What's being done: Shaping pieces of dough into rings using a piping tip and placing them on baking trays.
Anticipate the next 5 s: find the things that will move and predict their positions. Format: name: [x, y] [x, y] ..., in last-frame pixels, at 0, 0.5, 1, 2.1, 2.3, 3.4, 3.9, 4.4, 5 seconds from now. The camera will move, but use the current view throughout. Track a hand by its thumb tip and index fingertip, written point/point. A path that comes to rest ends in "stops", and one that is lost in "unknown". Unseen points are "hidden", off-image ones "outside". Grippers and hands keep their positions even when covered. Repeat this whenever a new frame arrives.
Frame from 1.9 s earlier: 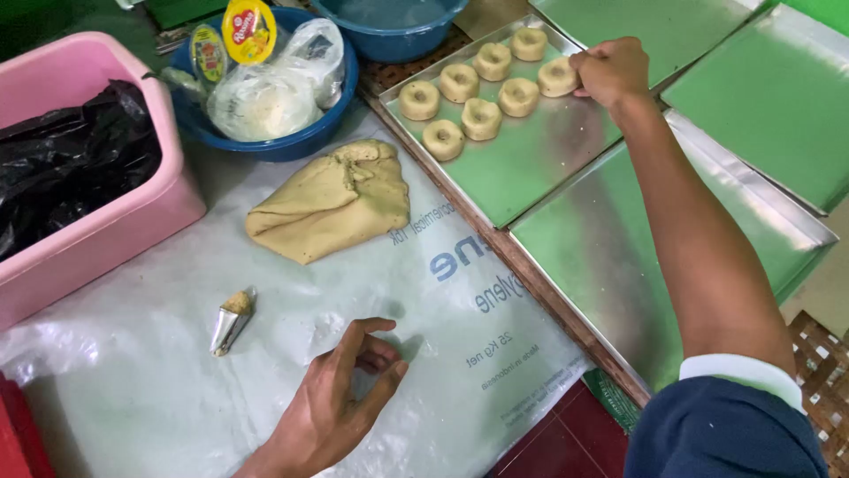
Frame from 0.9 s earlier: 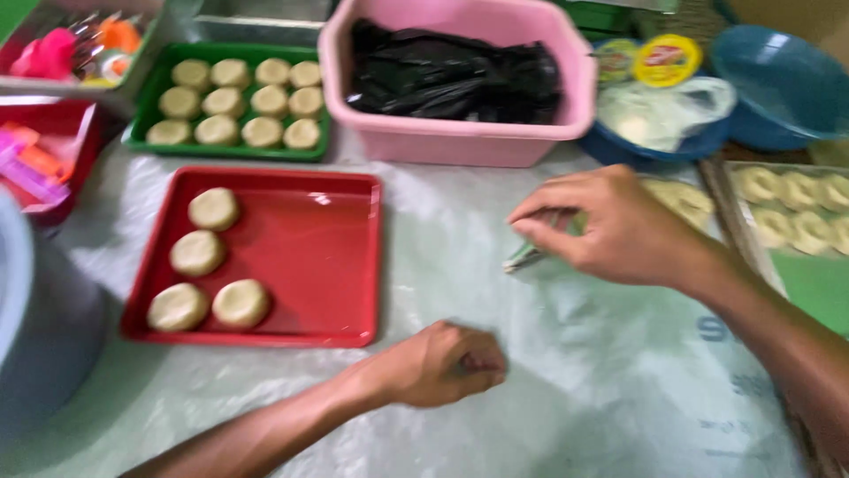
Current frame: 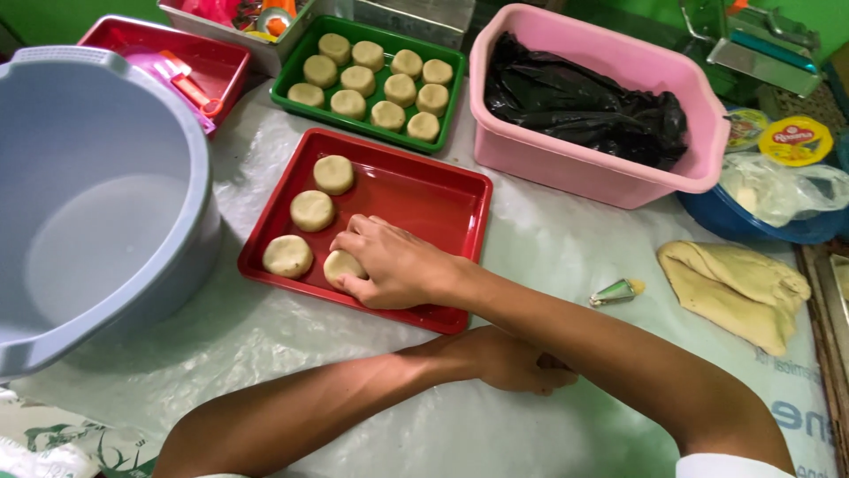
metal piping tip: [616, 292] [616, 292] hidden [584, 264] [582, 252] [541, 253] [531, 256] stops
round dough piece: [345, 268] [397, 255] [541, 272] [535, 263] [533, 262] [530, 266] [527, 267] [525, 271] [529, 265]
left hand: [555, 383]/[545, 384] [564, 373]/[550, 384] [580, 347]/[579, 342] [531, 294]/[535, 240] [530, 291]/[532, 239] [526, 285]/[527, 245] [525, 286]/[526, 247] [528, 286]/[527, 250] [524, 289]/[521, 225]
right hand: [342, 280]/[337, 254] [398, 264]/[398, 231] [549, 267]/[544, 257] [603, 281]/[592, 263] [597, 266]/[584, 247] [558, 263]/[567, 263] [546, 261]/[559, 265] [549, 272]/[548, 270] [552, 259]/[560, 265]

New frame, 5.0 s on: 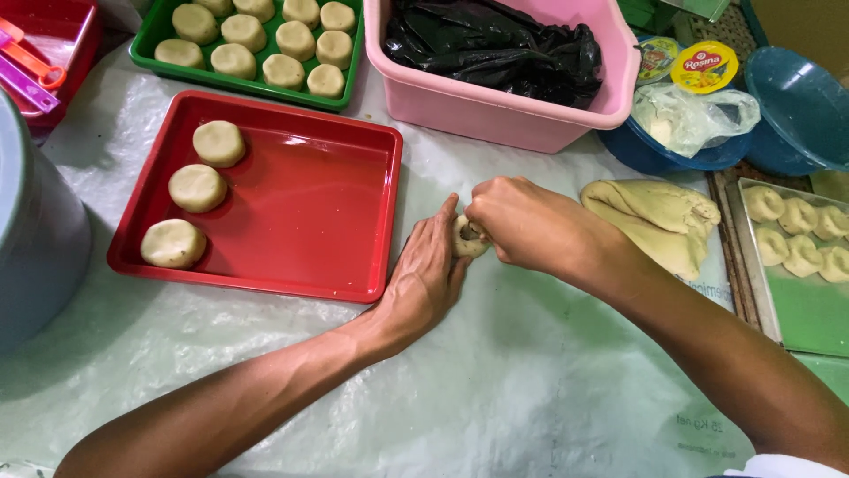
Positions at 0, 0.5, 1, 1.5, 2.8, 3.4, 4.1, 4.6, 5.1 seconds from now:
metal piping tip: [474, 230] [494, 234] [514, 239] [535, 244] [520, 274] stops
round dough piece: [470, 236] [468, 238] [467, 237] [473, 235] [479, 245] [826, 228] [800, 293] [791, 316] [791, 316]
left hand: [467, 263]/[457, 194] [470, 262]/[459, 194] [469, 264]/[461, 197] [464, 265]/[496, 212] [481, 274]/[481, 218] [484, 293]/[477, 230] [479, 294]/[469, 234] [477, 295]/[467, 240] [489, 316]/[487, 278]
right hand: [492, 229]/[500, 234] [484, 236]/[490, 233] [479, 232]/[499, 232] [542, 252]/[546, 243] [473, 246]/[471, 226] [799, 231]/[812, 198] [791, 285]/[788, 281] [805, 272]/[804, 262] [518, 251]/[507, 228]

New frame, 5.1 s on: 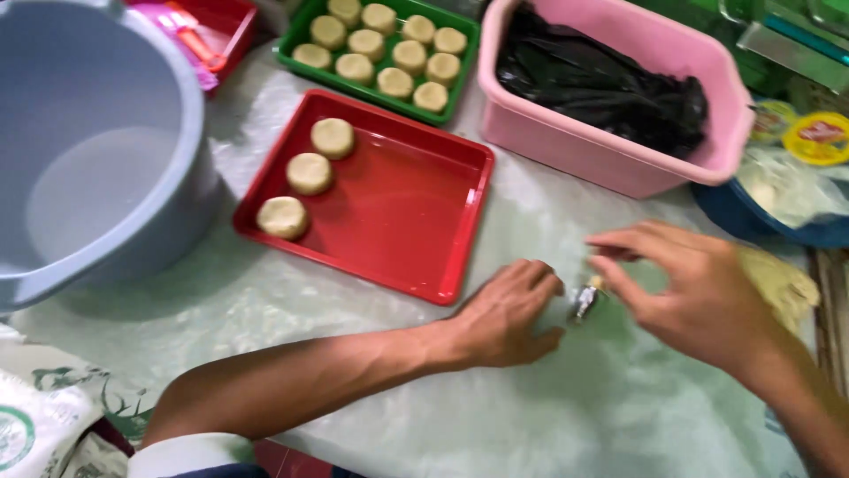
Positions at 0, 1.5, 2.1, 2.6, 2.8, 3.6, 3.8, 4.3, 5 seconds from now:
metal piping tip: [586, 299] [586, 299] [586, 299] [590, 303] [593, 303] [575, 240] [578, 242] [563, 250] [553, 247]
round dough piece: [283, 218] [402, 235] [542, 261] stops
left hand: [554, 330]/[559, 292] [548, 348]/[539, 329] [544, 301]/[547, 237] [544, 299]/[551, 239] [543, 297]/[551, 237] [540, 294]/[546, 235] stops
right hand: [603, 269]/[596, 245] [398, 245]/[400, 214] [554, 262]/[551, 245] [581, 290]/[597, 285] [585, 295]/[593, 281] [576, 246]/[579, 227] [580, 246]/[580, 230] [570, 263]/[565, 251] [561, 256]/[566, 256]

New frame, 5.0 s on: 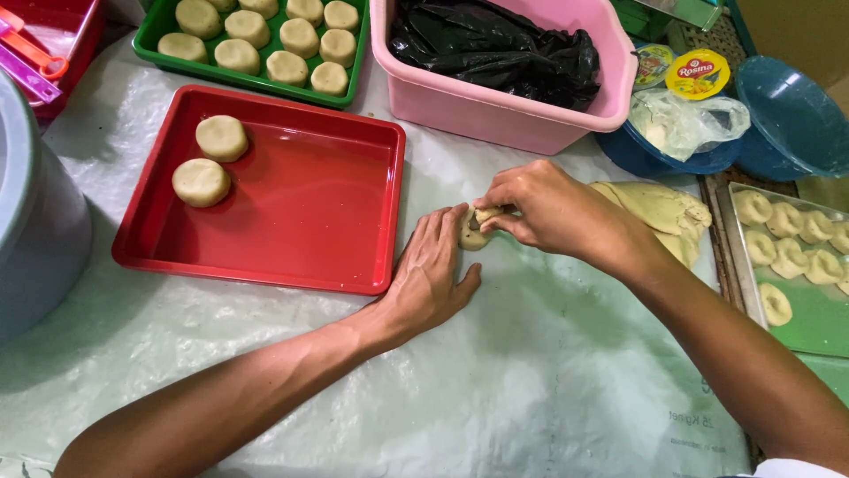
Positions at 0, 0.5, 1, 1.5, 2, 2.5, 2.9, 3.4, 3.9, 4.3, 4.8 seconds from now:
metal piping tip: [483, 218] [481, 222] [479, 223] [483, 223] [489, 220] [490, 219] [537, 215] [533, 250] [536, 252] [530, 296] [530, 296]
round dough piece: [474, 231] [475, 234] [474, 234] [474, 234] [475, 236] [476, 237] [477, 232] [471, 230] [475, 241] [476, 240] [547, 257]
left hand: [475, 269]/[470, 207] [475, 272]/[468, 210] [474, 272]/[469, 209] [475, 273]/[470, 210] [476, 274]/[472, 210] [474, 275]/[471, 211] [479, 277]/[487, 214] [483, 279]/[486, 216] [479, 271]/[497, 209] [475, 263]/[487, 237] [538, 289]/[554, 250]
right hand: [493, 226]/[497, 225] [494, 244]/[475, 219] [486, 232]/[501, 223] [493, 232]/[496, 224] [494, 244]/[497, 214] [488, 232]/[511, 230] [531, 235]/[542, 214] [540, 258]/[534, 246] [540, 261]/[536, 248] [540, 263]/[536, 256] [570, 281]/[555, 261]

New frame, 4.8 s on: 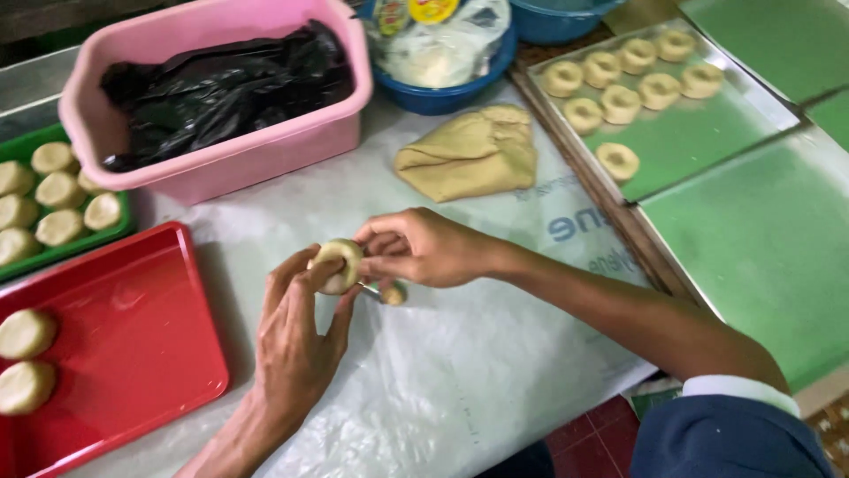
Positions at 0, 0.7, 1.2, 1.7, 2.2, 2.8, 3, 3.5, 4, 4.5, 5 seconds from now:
metal piping tip: [382, 289] [382, 289] [382, 289] [382, 289] [382, 289] [382, 289] [382, 289] [382, 289] [382, 289] [364, 281] [370, 282]
round dough piece: [336, 266] [651, 132] [638, 146] hidden hidden hidden hidden hidden [599, 180] stops
round dough piece: [24, 386] [24, 386] [24, 386] [24, 386] [24, 386] [32, 422] [44, 435] [227, 281] [283, 284] [294, 273] [298, 272]
left hand: [356, 294]/[332, 259] [403, 343]/[400, 307] [370, 355]/[365, 316] [291, 387]/[287, 374] [280, 396]/[267, 374] [290, 399]/[272, 359] [296, 396]/[283, 368] [297, 375]/[277, 347] [293, 332]/[264, 287] [297, 300]/[259, 259] [303, 303]/[270, 264]
right hand: [365, 275]/[350, 262] [661, 117]/[649, 127] [653, 138]/[649, 132] [390, 203]/[367, 193] [13, 419]/outside [23, 438]/outside [41, 454]/[10, 430] [208, 291]/[196, 259] [314, 284]/[310, 266] [364, 295]/[352, 279] [381, 298]/[369, 277]

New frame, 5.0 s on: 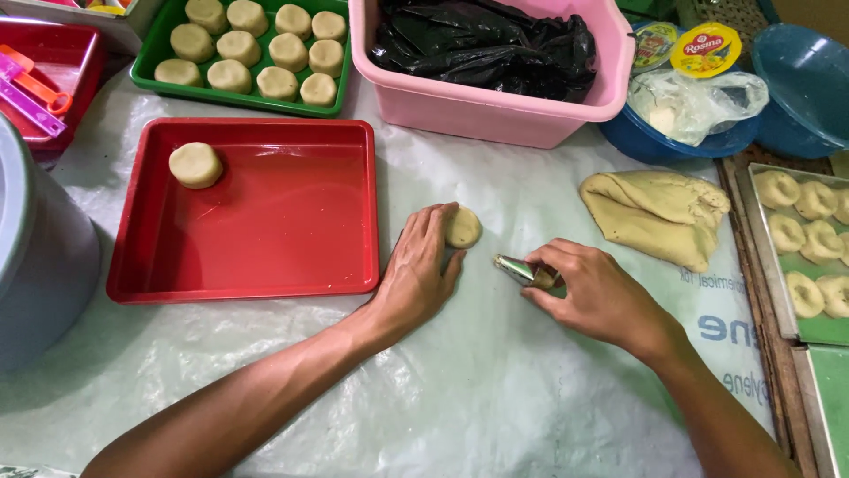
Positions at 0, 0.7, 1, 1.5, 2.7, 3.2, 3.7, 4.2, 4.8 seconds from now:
metal piping tip: [525, 272] [486, 211] [475, 208] [467, 219] [453, 221] [457, 220] [458, 221] stops
right hand: [532, 292]/[526, 266] [496, 227]/[486, 196] [486, 219]/[470, 197] [477, 230]/[466, 219] [469, 225]/[476, 224] [469, 228]/[483, 231] [467, 234]/[484, 218] [459, 232]/[477, 226] [455, 230]/[495, 222]

